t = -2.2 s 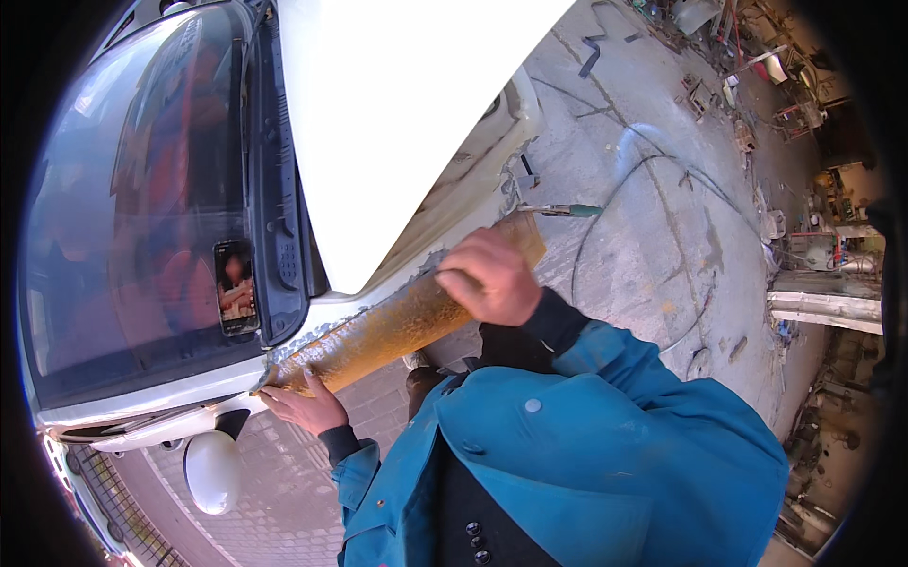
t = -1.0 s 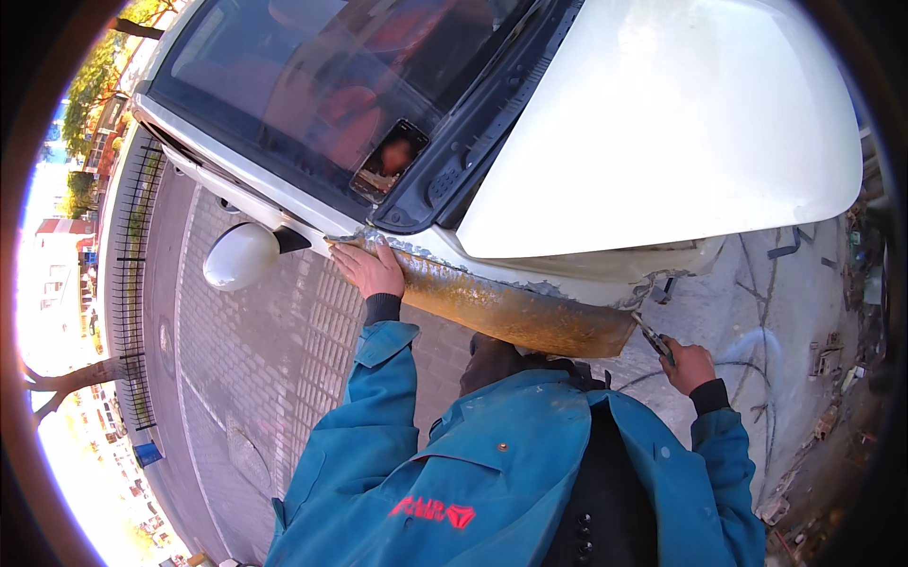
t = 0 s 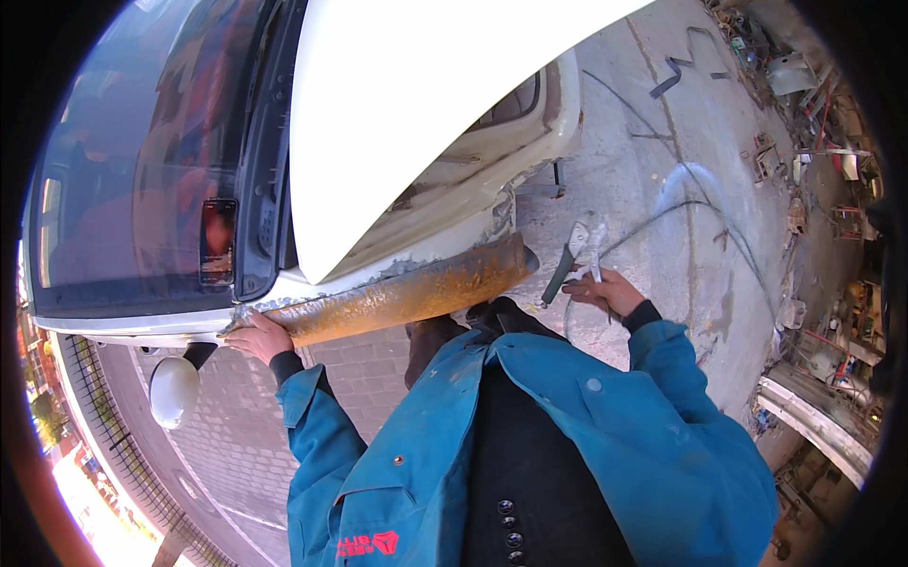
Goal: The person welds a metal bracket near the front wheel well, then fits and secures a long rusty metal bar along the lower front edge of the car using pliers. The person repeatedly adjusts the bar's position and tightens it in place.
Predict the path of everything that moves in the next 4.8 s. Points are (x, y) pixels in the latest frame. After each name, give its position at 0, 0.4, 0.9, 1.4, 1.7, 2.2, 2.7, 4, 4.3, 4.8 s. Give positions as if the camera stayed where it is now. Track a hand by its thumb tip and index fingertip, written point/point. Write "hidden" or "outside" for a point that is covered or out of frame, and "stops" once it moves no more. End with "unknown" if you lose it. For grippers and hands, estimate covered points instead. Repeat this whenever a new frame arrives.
long rusty curved metal panel: (394, 301) (391, 301) (387, 301) (380, 304) (374, 305) (368, 308) (363, 309) (367, 312) (368, 309) (382, 301)
green-handled locking pliers: (579, 258) (618, 272) (602, 278) (589, 262) (575, 258) (557, 257) (562, 250) (566, 253) (570, 248) (556, 242)
left hand: (249, 309)/(225, 336) (257, 308)/(231, 334) (260, 305)/(233, 331) (265, 303)/(238, 327) (268, 303)/(239, 327) (270, 303)/(240, 328) (269, 317)/(238, 329) (272, 333)/(242, 324) (278, 327)/(242, 324) (280, 317)/(236, 324)
right hand: (586, 290)/(574, 272) (624, 323)/(610, 254) (633, 340)/(585, 245) (593, 274)/(581, 247) (569, 270)/(564, 266) (554, 275)/(554, 263) (559, 270)/(557, 258) (553, 259)/(564, 242) (554, 251)/(568, 234) (542, 248)/(551, 235)

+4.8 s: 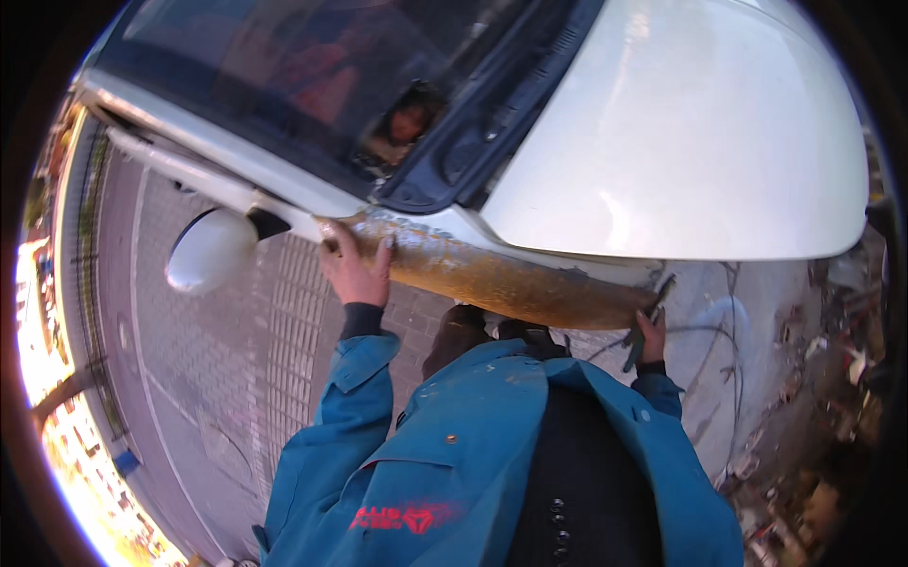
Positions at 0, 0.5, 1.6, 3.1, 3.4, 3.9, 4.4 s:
long rusty curved metal panel: (502, 285) (500, 283) (536, 288) (534, 286) (523, 285) (522, 290) (506, 285)
green-handled locking pliers: (650, 315) (650, 332) (644, 328) (632, 314) (631, 315) (629, 322) (637, 321)
left hand: (390, 241)/(333, 219) (374, 230)/(312, 220) (520, 265)/(460, 225) (569, 295)/(562, 239) unknown
right hand: (638, 313)/(643, 305) (636, 340)/(647, 313) (636, 345)/(639, 317) (620, 324)/(628, 289) (618, 327)/(626, 293) (614, 333)/(622, 299) (623, 336)/(629, 302)

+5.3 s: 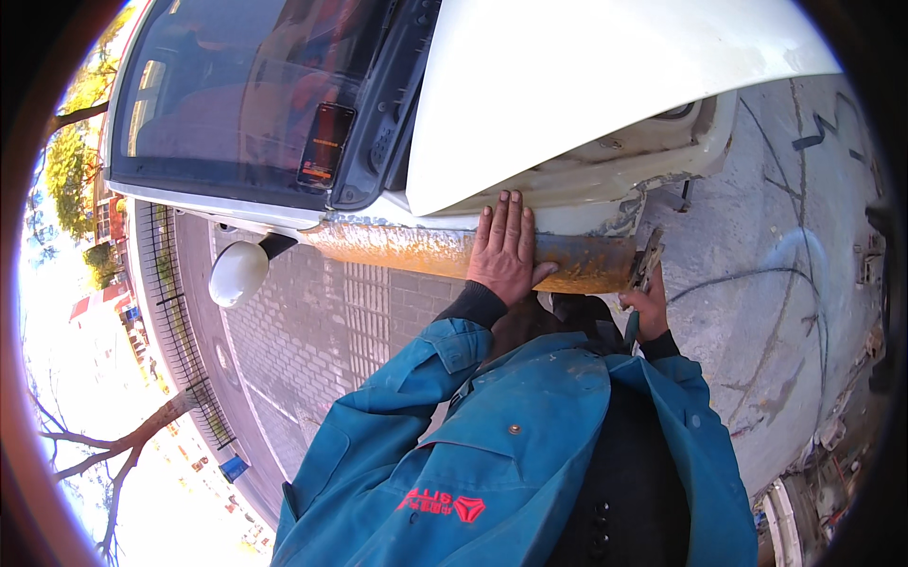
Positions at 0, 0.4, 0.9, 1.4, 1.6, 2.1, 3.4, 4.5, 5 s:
green-handled locking pliers: (645, 269) (645, 272) (641, 269) (635, 271) (634, 270) (633, 272) (655, 244) (675, 291) (678, 268)
right hand: (625, 294)/(634, 250) (625, 296)/(637, 248) (622, 294)/(630, 249) (617, 289)/(624, 250) (616, 287)/(624, 248) (617, 286)/(621, 249) (635, 252)/(645, 239) (649, 291)/(668, 280) (653, 267)/(675, 259)

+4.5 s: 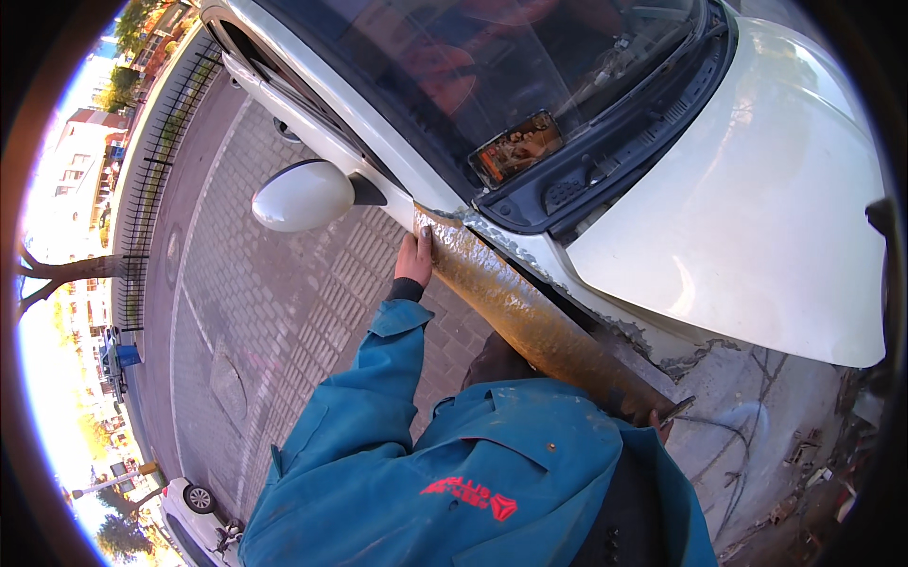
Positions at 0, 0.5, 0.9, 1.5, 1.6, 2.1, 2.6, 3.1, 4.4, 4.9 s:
long rusty curved metal panel: (532, 322) (537, 314) (544, 311) (561, 324) (563, 326) (558, 326) (558, 323) (571, 330) stops
green-handled locking pliers: (670, 417) (684, 402) (677, 399) (663, 394) (664, 393) (670, 390) (669, 389) (662, 391) (645, 446) (665, 414)
left hand: (424, 227)/(422, 242) (426, 219)/(423, 243) (425, 218)/(419, 235) (434, 213)/(396, 215) (456, 223)/(406, 217) (527, 277)/(468, 236) (531, 276)/(471, 234) (560, 301)/(499, 243) (557, 303)/(500, 238) unknown
right hand: (654, 409)/(665, 406) (671, 395)/(681, 393) (671, 389)/(677, 383) (658, 380)/(665, 379) (659, 379)/(665, 377) (660, 381)/(664, 377) (661, 380)/(664, 375) (654, 379)/(659, 376) (630, 466)/(627, 441) (653, 443)/(668, 412)

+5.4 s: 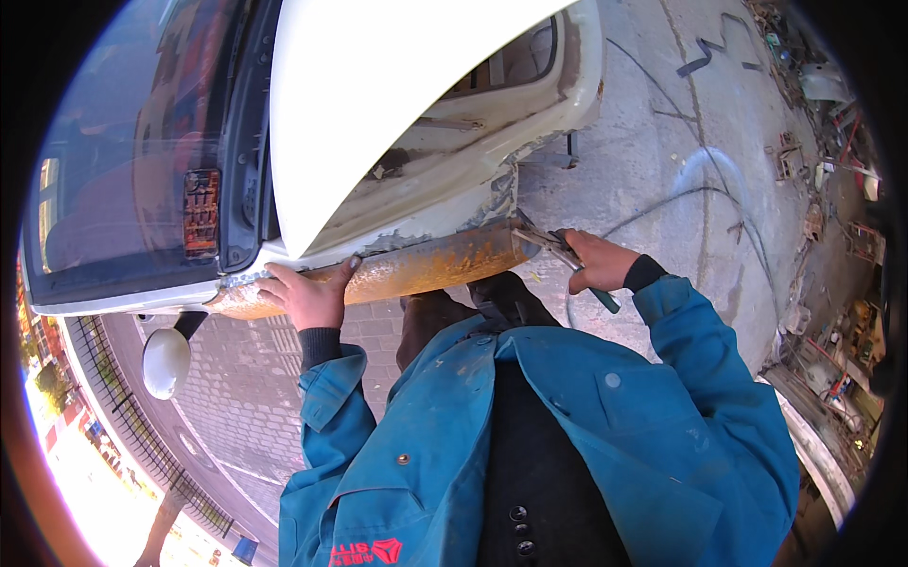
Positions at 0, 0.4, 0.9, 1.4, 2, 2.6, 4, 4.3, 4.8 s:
green-handled locking pliers: (559, 249) (557, 244) (556, 236) (551, 230) (552, 229) stops
right hand: (572, 288)/(564, 241) (571, 279)/(562, 237) (578, 268)/(561, 230) (569, 253)/(557, 225) (572, 246)/(556, 222) (583, 244)/(559, 221) (583, 239)/(571, 221) stops

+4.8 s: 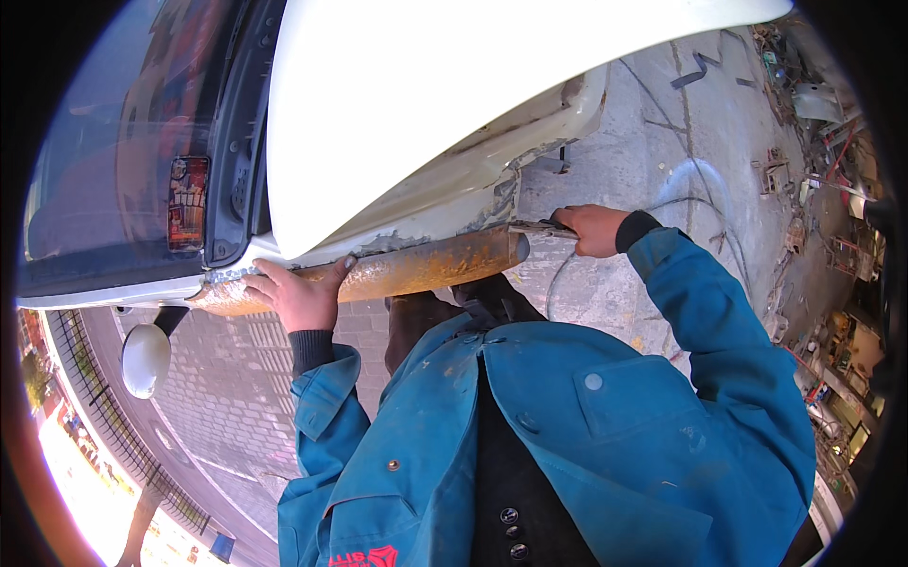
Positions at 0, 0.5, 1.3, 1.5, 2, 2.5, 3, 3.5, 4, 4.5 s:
long rusty curved metal panel: hidden hidden hidden hidden (348, 289) (314, 289) (288, 297) (288, 290) stops
right hand: (579, 242)/(560, 226) (572, 238)/(557, 220) (568, 235)/(564, 222) (572, 233)/(568, 224) (564, 239)/(568, 215) (437, 293)/(429, 278) (341, 280)/(354, 280) (353, 275)/(367, 279) stops

